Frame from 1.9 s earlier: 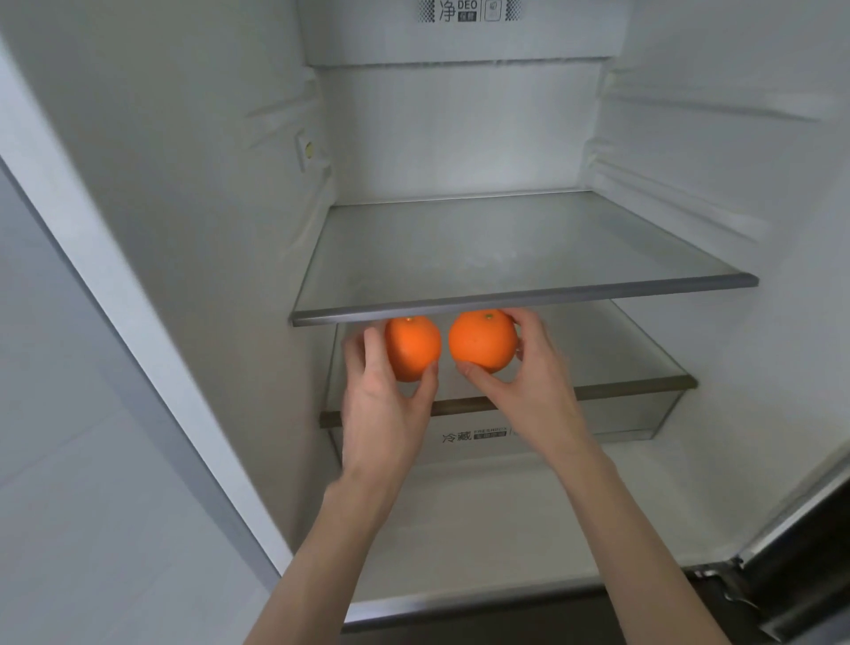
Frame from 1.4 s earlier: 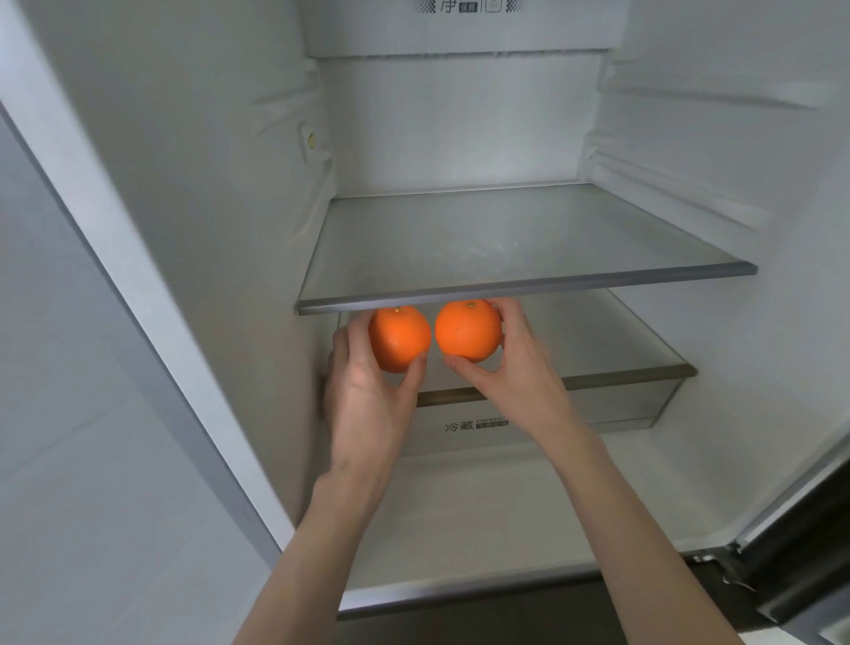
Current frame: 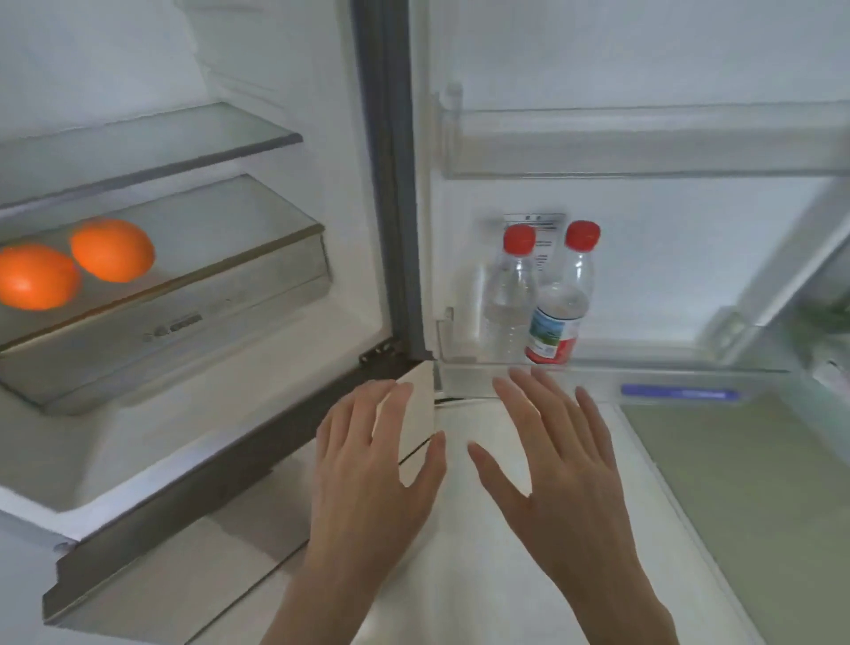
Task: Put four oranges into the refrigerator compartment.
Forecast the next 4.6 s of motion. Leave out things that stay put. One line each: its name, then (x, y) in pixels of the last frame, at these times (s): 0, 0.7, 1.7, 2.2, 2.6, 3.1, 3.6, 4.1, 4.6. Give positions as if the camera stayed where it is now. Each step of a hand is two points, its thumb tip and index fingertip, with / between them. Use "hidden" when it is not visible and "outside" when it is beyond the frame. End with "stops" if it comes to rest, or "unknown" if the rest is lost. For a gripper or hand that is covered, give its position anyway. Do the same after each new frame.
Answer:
left hand: (435, 437)/(406, 392) outside outside outside outside outside outside outside outside
right hand: (476, 443)/(502, 385) outside outside outside outside outside outside outside outside

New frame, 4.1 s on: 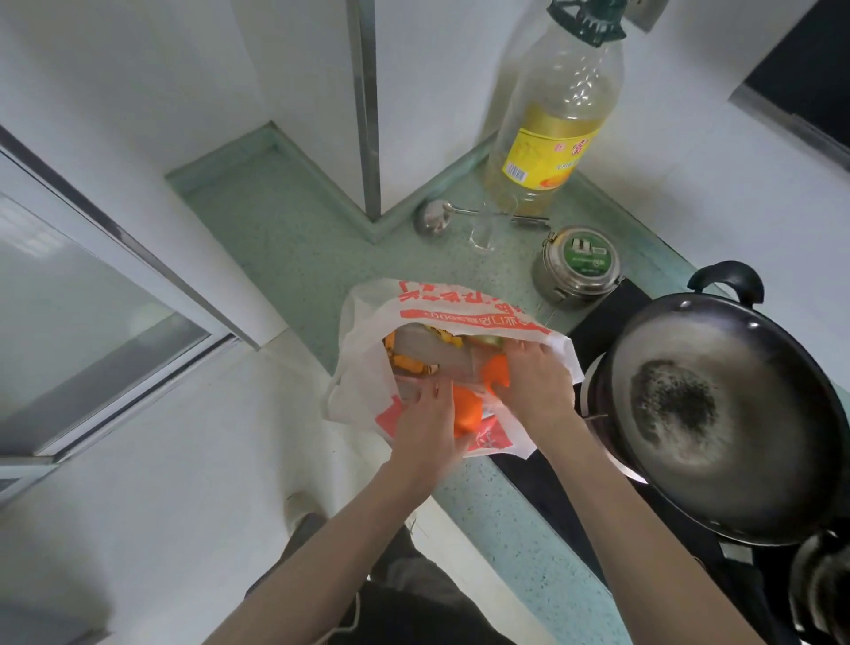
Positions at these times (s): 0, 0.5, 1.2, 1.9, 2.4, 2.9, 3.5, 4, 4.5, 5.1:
orange: (464, 411) (450, 387) (377, 428) outside hidden hidden hidden hidden hidden hidden
orange: (497, 374) (496, 372) (465, 382) outside hidden hidden hidden hidden hidden hidden
left hand: (491, 427)/(450, 371) (484, 410)/(434, 355) (424, 464)/(359, 389) outside unknown
right hand: (500, 375)/(507, 346) (481, 394)/(502, 338) (436, 428)/(480, 329) outside unknown

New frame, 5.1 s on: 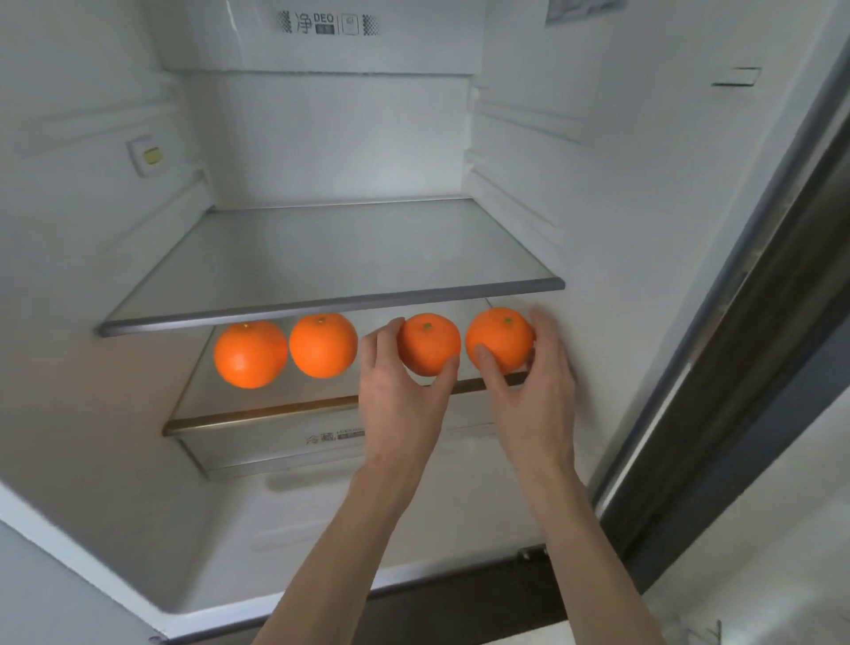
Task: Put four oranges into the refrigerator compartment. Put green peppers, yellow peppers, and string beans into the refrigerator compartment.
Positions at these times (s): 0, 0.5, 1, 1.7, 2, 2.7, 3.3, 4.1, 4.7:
orange: (501, 340) (486, 332) (484, 331) (484, 331) (484, 331) hidden hidden hidden hidden
left hand: (456, 358)/(404, 320) (448, 348)/(403, 314) (447, 367)/(408, 320) (421, 544)/(410, 482) outside/(549, 643) unknown
right hand: (478, 350)/(533, 308) (469, 336)/(516, 303) (472, 343)/(535, 302) (492, 569)/(562, 507) outside unknown

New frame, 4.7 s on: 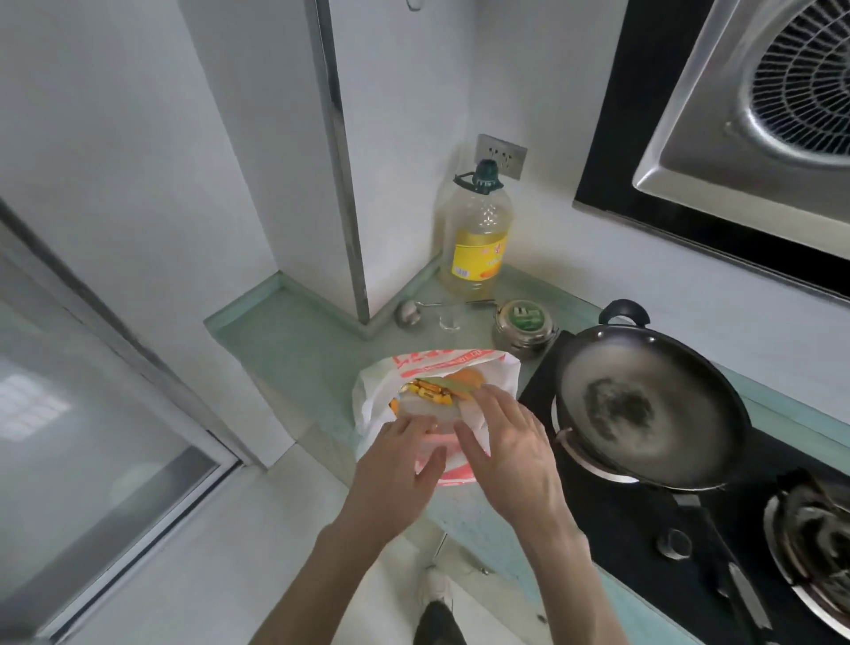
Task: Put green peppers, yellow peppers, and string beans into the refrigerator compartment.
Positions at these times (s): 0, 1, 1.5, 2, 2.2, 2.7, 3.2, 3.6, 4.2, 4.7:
yellow potato-shaped vegetable: (466, 380) (466, 380) (466, 380) (466, 380) (466, 380) (466, 380) (466, 380) (463, 377) (446, 397) (437, 388)
long flat green bean: (445, 386) (445, 386) hidden hidden hidden (466, 362) (461, 361) (459, 371) (456, 387) (443, 378)
left hand: (441, 444)/(440, 422) (401, 366)/(386, 340) (413, 358)/(408, 349) (417, 356)/(414, 350) (422, 361)/(420, 353) (408, 348)/(401, 338) (408, 349)/(406, 341) (398, 371)/(396, 363) (393, 360)/(396, 364) (418, 367)/(408, 344)
right hand: (461, 426)/(470, 394) (461, 359)/(468, 328) (449, 369)/(442, 367) (447, 380)/(442, 371) (435, 388)/(434, 381) (463, 376)/(474, 368) (458, 375)/(466, 362) (466, 377)/(471, 367) (452, 400)/(453, 374) (439, 401)/(441, 373)

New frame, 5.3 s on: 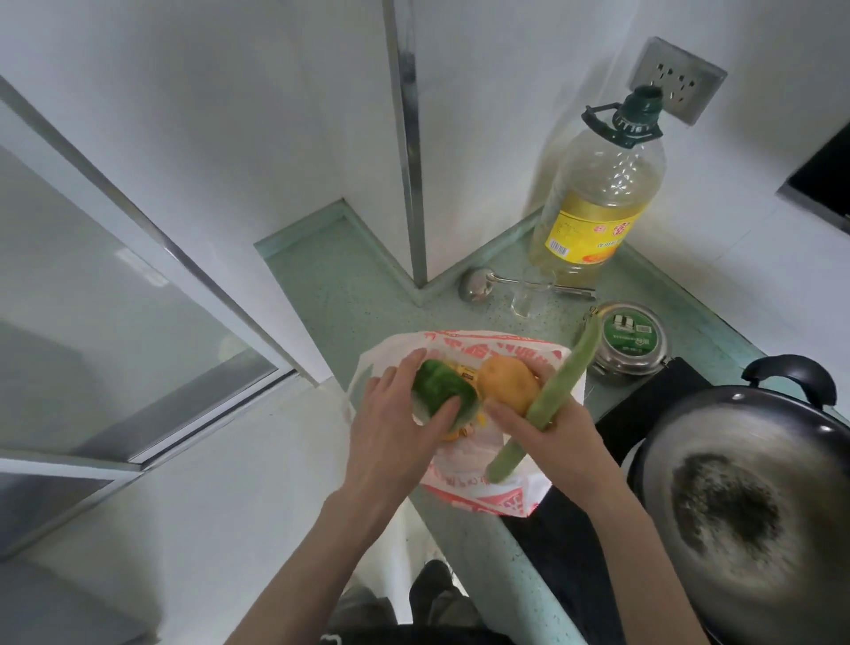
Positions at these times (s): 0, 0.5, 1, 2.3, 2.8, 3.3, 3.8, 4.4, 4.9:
green bell pepper: (444, 391) (400, 413) outside hidden hidden hidden hidden hidden hidden
yellow potato-shaped vegetable: (507, 384) (455, 497) hidden hidden hidden hidden hidden hidden hidden
long flat green bean: (551, 396) (539, 409) outside hidden hidden hidden hidden hidden hidden
left hand: (457, 398)/(426, 348) (395, 432)/(366, 389) outside unknown
right hand: (490, 407)/(512, 358) (479, 417)/(491, 363) outside unknown

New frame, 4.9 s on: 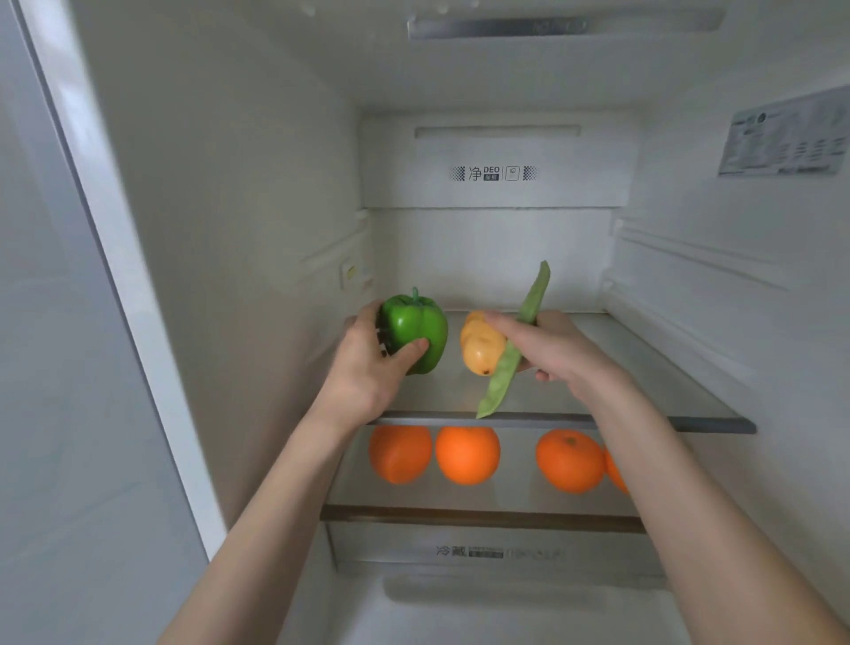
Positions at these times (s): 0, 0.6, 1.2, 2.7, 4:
yellow potato-shaped vegetable: (485, 343) (483, 336) (483, 336) (493, 338) (444, 373)
long flat green bean: (517, 340) (538, 325) (591, 355) (589, 380) (589, 380)
left hand: (423, 340)/(397, 300) (423, 344)/(391, 300) (418, 341)/(379, 300) (427, 360)/(357, 296) (477, 620)/(472, 529)
right hand: (489, 305)/(493, 334) (517, 296)/(517, 329) (567, 339)/(585, 345) (479, 357)/(498, 314) outside/(755, 631)

